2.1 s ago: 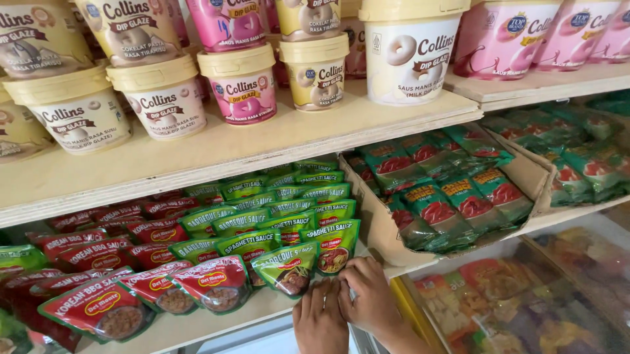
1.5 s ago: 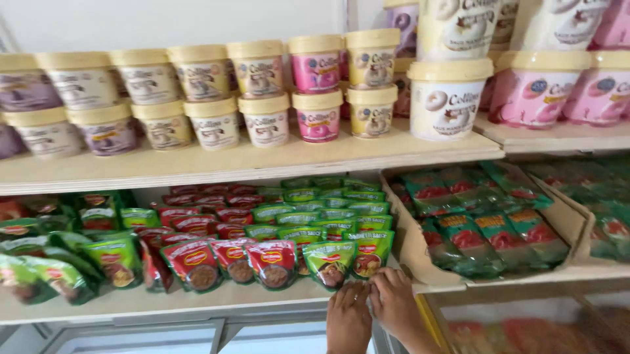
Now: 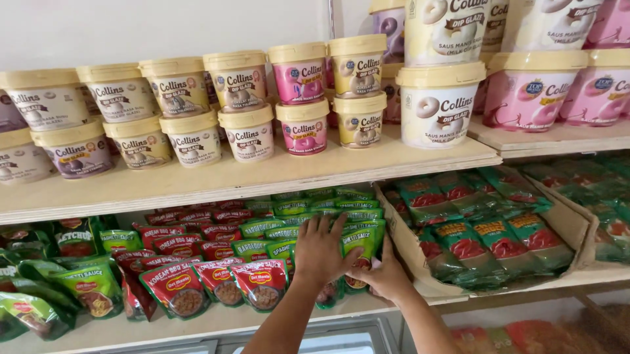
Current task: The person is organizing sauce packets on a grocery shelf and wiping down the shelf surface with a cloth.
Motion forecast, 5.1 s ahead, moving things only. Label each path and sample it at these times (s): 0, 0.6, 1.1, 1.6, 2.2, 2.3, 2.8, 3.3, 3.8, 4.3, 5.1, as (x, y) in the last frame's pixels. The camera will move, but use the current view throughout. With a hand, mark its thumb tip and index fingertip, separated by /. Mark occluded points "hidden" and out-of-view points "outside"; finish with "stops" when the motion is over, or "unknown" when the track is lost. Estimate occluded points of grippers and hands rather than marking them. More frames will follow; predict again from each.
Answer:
bunch of green sauce pouches: (345, 254) (350, 259) (348, 258) (345, 262) (365, 271) (370, 277) (370, 300) (337, 342) outside outside outside
pink cloth: (375, 265) (380, 270) (386, 274) (391, 273) (418, 304) (419, 313) (429, 351) outside outside outside outside
left hand: (360, 251)/(341, 212) (363, 243)/(344, 225) (368, 237)/(348, 243) (372, 237)/(351, 246) (405, 265)/(371, 274) (407, 276)/(371, 283) (405, 308)/(380, 308) outside outside outside (288, 348)/outside
right hand: (350, 270)/(378, 226) (352, 268)/(371, 245) (359, 266)/(375, 251) (368, 265)/(379, 249) (389, 289)/(415, 269) (388, 297)/(418, 275) (396, 326)/(432, 306) outside outside outside outside

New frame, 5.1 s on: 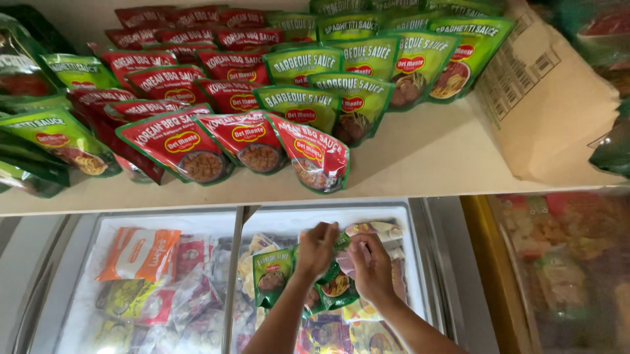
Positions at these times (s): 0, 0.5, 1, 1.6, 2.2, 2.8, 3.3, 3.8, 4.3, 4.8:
bunch of green sauce pouches: (310, 277) (300, 286) stops
bunch of green barbeque and spaghetti sauce pouches: (440, 61) (440, 61) (437, 58) (431, 66) (439, 64) (472, 61) (503, 101) (416, 292) (362, 254) (360, 259)
pink cloth: (348, 264) (451, 209) (463, 141) (451, 134) (451, 132) (464, 178) (473, 250) outside (376, 318) (374, 313)
left hand: (332, 222)/(337, 231) (434, 188)/(448, 183) (454, 118)/(439, 71) (452, 128)/(442, 84) (451, 121)/(440, 82) (452, 151)/(463, 146) (460, 206)/(454, 205) (413, 348)/(409, 281) (367, 290)/(343, 284) (366, 282)/(327, 275)
right hand: (349, 247)/(349, 242) (444, 201)/(445, 186) (445, 70)/outside (411, 62)/outside (432, 40)/(460, 33) (527, 9)/(543, 45) (613, 97)/(628, 145) (448, 272)/(488, 291) (366, 239)/(370, 233) (362, 238)/(386, 232)

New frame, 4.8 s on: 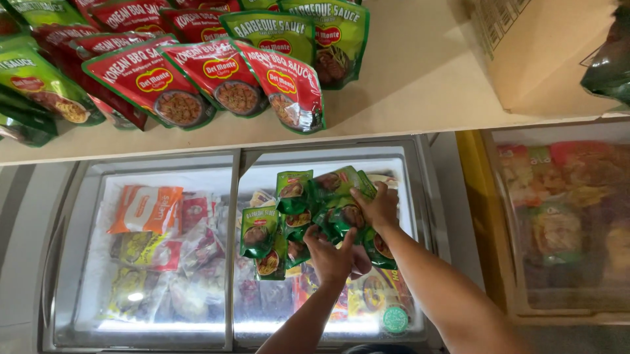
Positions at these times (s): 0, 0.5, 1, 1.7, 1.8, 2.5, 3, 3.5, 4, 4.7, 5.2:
bunch of green barbeque and spaghetti sauce pouches: (349, 211) (352, 209) (359, 239) stops
bunch of green barbeque sauce pouches: (305, 39) (305, 39) (305, 39) (293, 0) (295, 6) (305, 23) (306, 24) (305, 18) (334, 3) (338, 150) (299, 231)
red Korean BBQ sauce pouch: (287, 88) (287, 88) (287, 88) (288, 77) (292, 79) (295, 91) (293, 88) (282, 87) (266, 96) (277, 180) (266, 191)
pink cloth: (360, 260) hidden hidden hidden hidden (330, 174) (324, 177) (320, 176) (298, 188) hidden hidden
left hand: (353, 231)/(316, 226) (366, 247)/(339, 230) (368, 216)/(357, 200) (331, 98)/(233, 53) (333, 98)/(236, 54) (332, 110)/(245, 71) (331, 111)/(247, 70) (323, 109)/(235, 68) (281, 123)/(239, 84) (259, 194)/(254, 172) (261, 209)/(266, 206)
right hand: (352, 192)/(377, 186) (386, 193)/(392, 188) (373, 181)/(379, 171) (283, 37)/outside (280, 39)/outside (271, 25)/outside (275, 32)/outside outside outside (386, 94)/(400, 90) (330, 194)/(336, 189)

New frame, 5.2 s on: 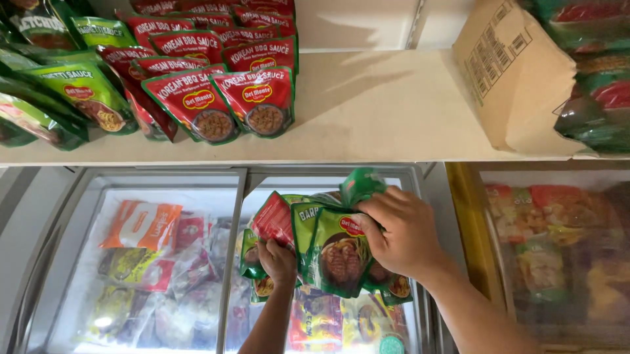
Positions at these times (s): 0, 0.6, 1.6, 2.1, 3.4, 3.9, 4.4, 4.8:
bunch of green barbeque sauce pouches: (340, 241) (327, 229) (316, 231) (314, 231) (310, 224) stops
red Korean BBQ sauce pouch: (274, 222) (264, 230) (236, 252) (232, 248) (281, 226) (265, 222) (201, 236) (204, 232)
pink cloth: hidden (301, 279) (290, 283) (278, 282) (292, 267) (286, 257) (237, 258) hidden
left hand: (270, 239)/(273, 237) (262, 237)/(259, 244) (234, 254)/(238, 255) (223, 257)/(226, 254) (266, 224)/(279, 230) (250, 228)/(256, 226) (187, 245)/(195, 253) (205, 238)/(200, 253)
right hand: (356, 216)/(362, 212) (326, 206)/(325, 205) (338, 210)/(351, 200) (343, 208)/(354, 196) (320, 287)/(326, 283) (311, 278)/(321, 274) (277, 272)/(283, 269) (217, 244)/(225, 236)

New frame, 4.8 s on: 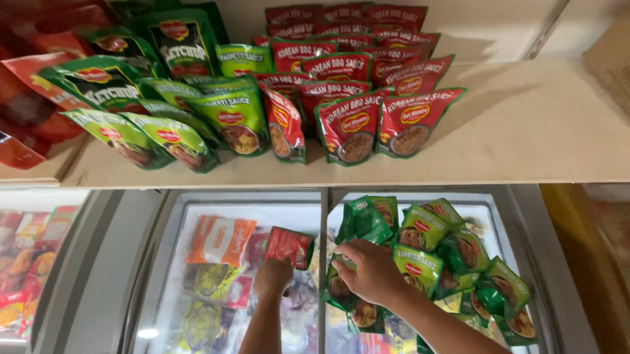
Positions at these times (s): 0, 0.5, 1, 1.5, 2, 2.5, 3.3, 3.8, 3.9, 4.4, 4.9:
bunch of red Korean BBQ sauce pouches: (379, 110) (379, 110) (384, 127) (394, 126) (396, 129) (409, 136) (377, 308) (298, 306) (295, 303) (304, 277) (316, 266)
pink cloth: hidden hidden hidden (335, 160) (336, 154) (358, 141) (301, 319) (261, 295) (264, 293) hidden hidden
left hand: (290, 254)/(283, 269) (356, 170)/(336, 150) (373, 134)/(354, 62) (366, 127)/(349, 81) (354, 86)/(355, 85) (391, 92)/(381, 86) (351, 265)/(336, 251) (275, 276)/(274, 272) (278, 278)/(278, 271) (304, 253)/(296, 242) (305, 245)/(295, 243)
right hand: (334, 264)/(340, 255) (366, 175)/(415, 110) (385, 133)/(399, 2) (388, 123)/(387, 36) (377, 112)/(391, 65) (410, 103)/(415, 93) (380, 274)/(389, 262) (294, 287)/(301, 281) (293, 284)/(303, 277) (313, 255)/(326, 221) (337, 238)/(369, 205)

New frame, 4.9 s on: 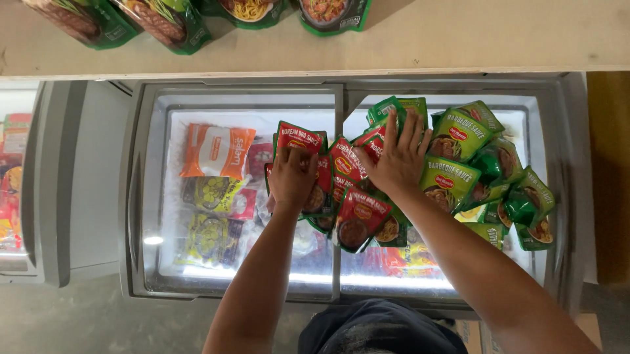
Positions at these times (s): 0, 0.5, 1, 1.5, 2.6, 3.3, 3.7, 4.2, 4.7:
bunch of red Korean BBQ sauce pouches: (335, 182) (331, 173) (347, 208) stops
small bunch of red Korean BBQ sauce pouches: (333, 15) (333, 15) (333, 15) outside outside outside outside outside (398, 73)
pink cloth: hidden hidden hidden (346, 61) (360, 27) (362, 32) (360, 28) (365, 110) (373, 239)
left hand: (317, 157)/(305, 156) (316, 152)/(306, 156) (377, 72)/(376, 45) outside outside outside outside outside (462, 139)/(430, 86)
right hand: (356, 150)/(399, 110) (335, 201)/(337, 165) (391, 73)/(386, 55) outside outside outside outside outside (469, 133)/(456, 106)

